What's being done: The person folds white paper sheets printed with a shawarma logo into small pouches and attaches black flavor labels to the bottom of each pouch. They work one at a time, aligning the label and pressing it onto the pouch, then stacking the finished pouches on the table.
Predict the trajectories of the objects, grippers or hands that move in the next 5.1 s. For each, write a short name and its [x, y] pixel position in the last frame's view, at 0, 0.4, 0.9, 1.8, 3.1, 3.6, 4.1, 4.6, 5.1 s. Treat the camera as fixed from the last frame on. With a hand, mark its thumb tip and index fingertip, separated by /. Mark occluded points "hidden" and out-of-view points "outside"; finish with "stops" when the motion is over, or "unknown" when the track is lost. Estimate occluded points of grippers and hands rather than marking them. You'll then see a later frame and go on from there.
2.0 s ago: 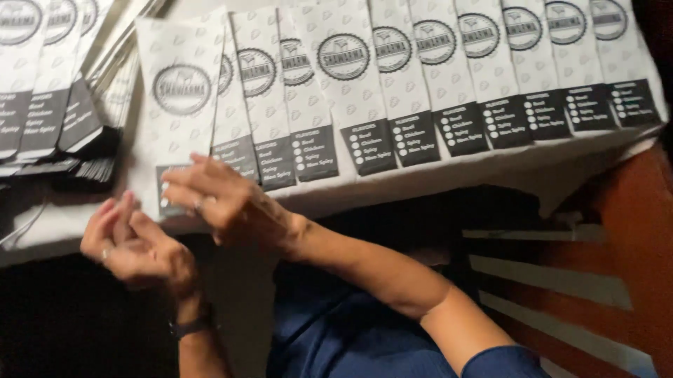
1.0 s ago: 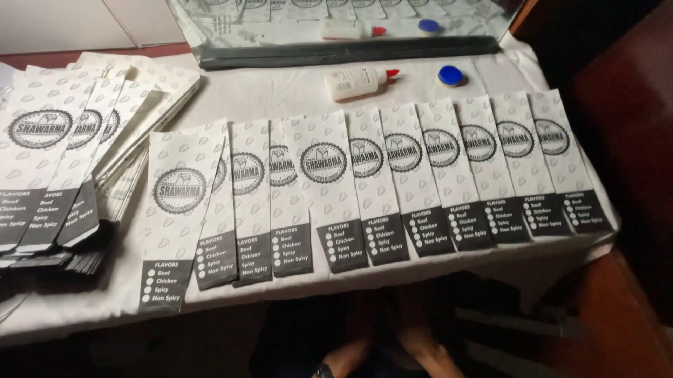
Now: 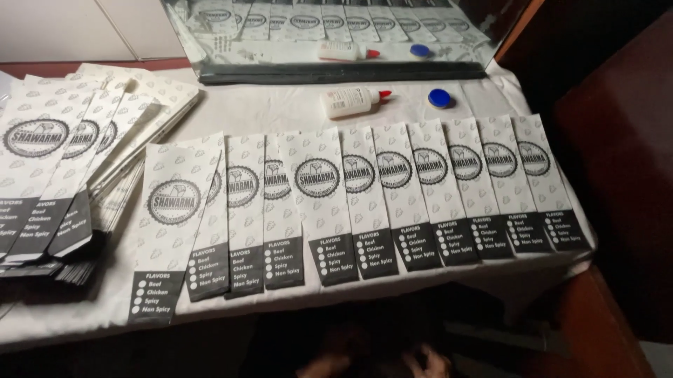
stack of finished shawarma pouches: [355, 202] [355, 202] [355, 202] [355, 202] [343, 196] [332, 198] [324, 195] [332, 210] [330, 195]
right hand: [405, 357]/[412, 355] [405, 375]/[419, 364] [406, 357]/[418, 349] [422, 331]/[428, 336] [435, 213]/[457, 178] [438, 196]/[445, 167] [419, 177]/[402, 179] [346, 213]/[345, 180] [362, 197]/[360, 175]

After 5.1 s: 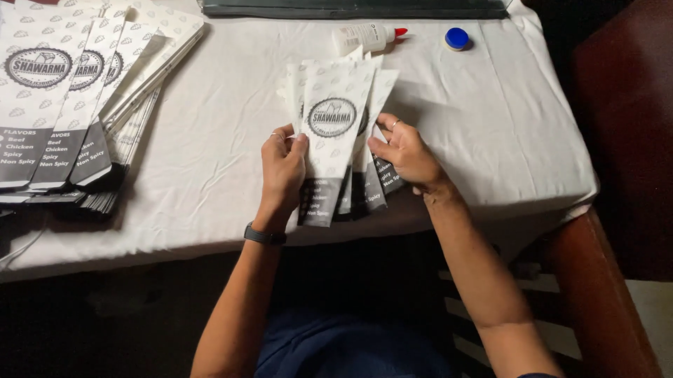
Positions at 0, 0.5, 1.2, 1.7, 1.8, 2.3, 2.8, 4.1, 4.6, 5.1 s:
stack of finished shawarma pouches: [339, 139] [340, 134] [350, 139] [338, 127] [327, 135] [315, 138] [315, 140] [365, 173] [364, 167] [366, 165]
left hand: [299, 137]/[298, 132] [310, 147]/[287, 123] [342, 147]/[310, 135] [340, 141]/[330, 135] [335, 138]/[336, 127] [308, 142]/[304, 129] [305, 147]/[304, 121] [329, 184]/[291, 146] [331, 177]/[293, 143] [334, 177]/[291, 140]
right hand: [371, 141]/[370, 119] [395, 136]/[393, 122] [360, 146]/[385, 105] [355, 131]/[356, 91] [359, 129]/[353, 102] [388, 144]/[386, 114] [407, 169]/[416, 124] [483, 154]/[478, 124] [480, 156]/[484, 157] [489, 163]/[503, 128]

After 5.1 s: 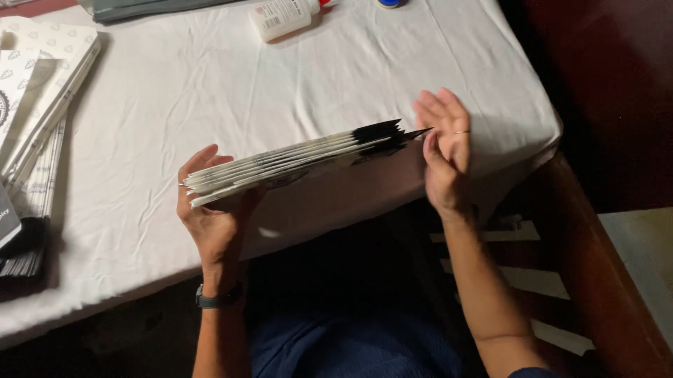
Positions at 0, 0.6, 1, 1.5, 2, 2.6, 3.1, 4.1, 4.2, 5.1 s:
stack of finished shawarma pouches: [300, 163] [298, 166] [292, 161] [293, 161] [292, 161] [290, 167] [294, 176] stops
left hand: [269, 183]/[212, 152] [268, 185]/[216, 157] [270, 185]/[217, 159] [268, 185]/[217, 161] [261, 185]/[216, 165] [268, 187]/[210, 161] [262, 189]/[212, 168] stops
right hand: [429, 134]/[440, 92] [406, 140]/[405, 137] [404, 131]/[401, 126] [406, 100]/[402, 98] [402, 153]/[388, 103] [394, 166]/[399, 106] [405, 136]/[402, 136] [411, 143]/[409, 127] [415, 137]/[412, 130] [408, 138]/[401, 131]

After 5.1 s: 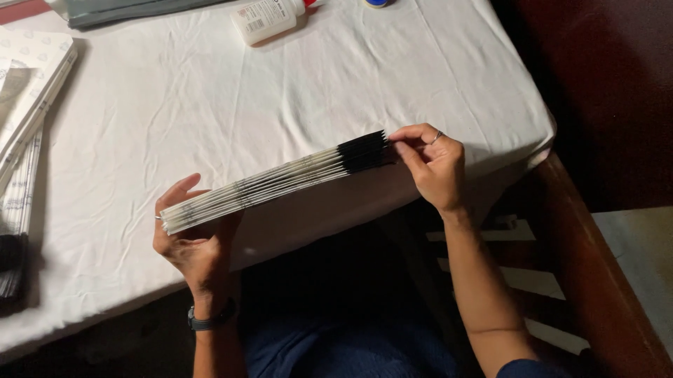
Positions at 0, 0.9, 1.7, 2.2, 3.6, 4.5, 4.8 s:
stack of finished shawarma pouches: [279, 183] [277, 196] [376, 326] outside [264, 225] outside outside
left hand: [244, 199]/[192, 180] [259, 213]/[211, 190] [407, 349]/[369, 318] outside [240, 233]/[201, 196] [63, 219]/[31, 207] outside
right hand: [396, 142]/[389, 135] [377, 175]/[377, 154] [394, 325]/[377, 314] outside [355, 189]/[347, 155] [324, 183]/[317, 165] [357, 150]/[356, 144]

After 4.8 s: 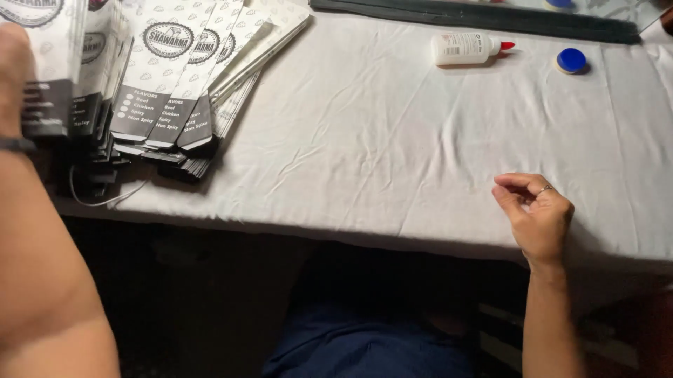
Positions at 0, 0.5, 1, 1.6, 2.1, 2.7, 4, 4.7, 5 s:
stack of finished shawarma pouches: [37, 47] [57, 64] [57, 64] [57, 64] [57, 64] [57, 64] hidden hidden hidden
bunch of shawarma pouches with open flaps: [179, 65] [179, 65] [195, 62] [359, 127] [364, 129] [373, 129] stops
left hand: [15, 47]/[18, 57] [224, 76]/[154, 34] [189, 92]/[182, 63] [374, 126]/[358, 107] [179, 86]/[179, 92] [295, 160]/[298, 124] [481, 226]/[494, 208] [500, 223]/[499, 224] [487, 221]/[496, 220]
right hand: [498, 187]/[500, 181] [495, 189]/[497, 184] [495, 189]/[495, 188] [467, 195]/[471, 177] [379, 222]/[368, 182] [395, 220]/[394, 187] [499, 231]/[504, 216] [515, 224]/[521, 227] [517, 225]/[523, 224]

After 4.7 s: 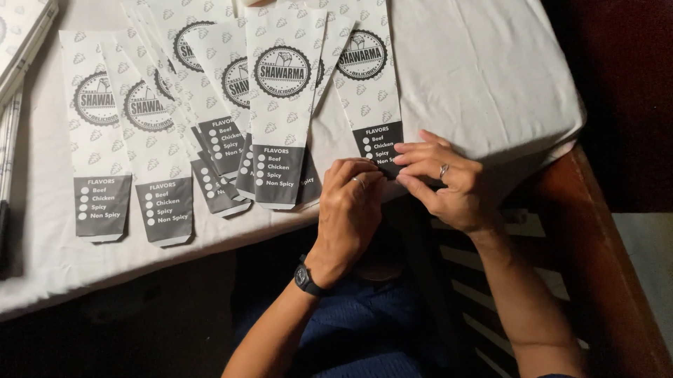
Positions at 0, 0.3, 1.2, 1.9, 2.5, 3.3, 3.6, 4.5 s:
white shawarma pouch with black label: [366, 84] [366, 84] [484, 40] [494, 46] stops
white shawarma pouch with black label: [282, 105] [282, 105] [344, 80] [416, 88] [393, 82] [392, 84] [400, 82] [404, 77]
white shawarma pouch with black label: hidden hidden [298, 108] [290, 92] [287, 108] stops
left hand: [382, 177]/[381, 177] [372, 177]/[379, 173] [372, 160]/[384, 125] [306, 145]/[296, 114] [410, 183]/[419, 166] [414, 181]/[415, 183] [416, 181]/[415, 182] [412, 181]/[419, 153]
right hand: [393, 175]/[399, 175] [398, 172]/[402, 170] [504, 118]/[492, 104] [425, 189]/[427, 163] [423, 175]/[414, 156] [426, 176]/[424, 173] [428, 172]/[432, 171] [484, 145]/[475, 131]

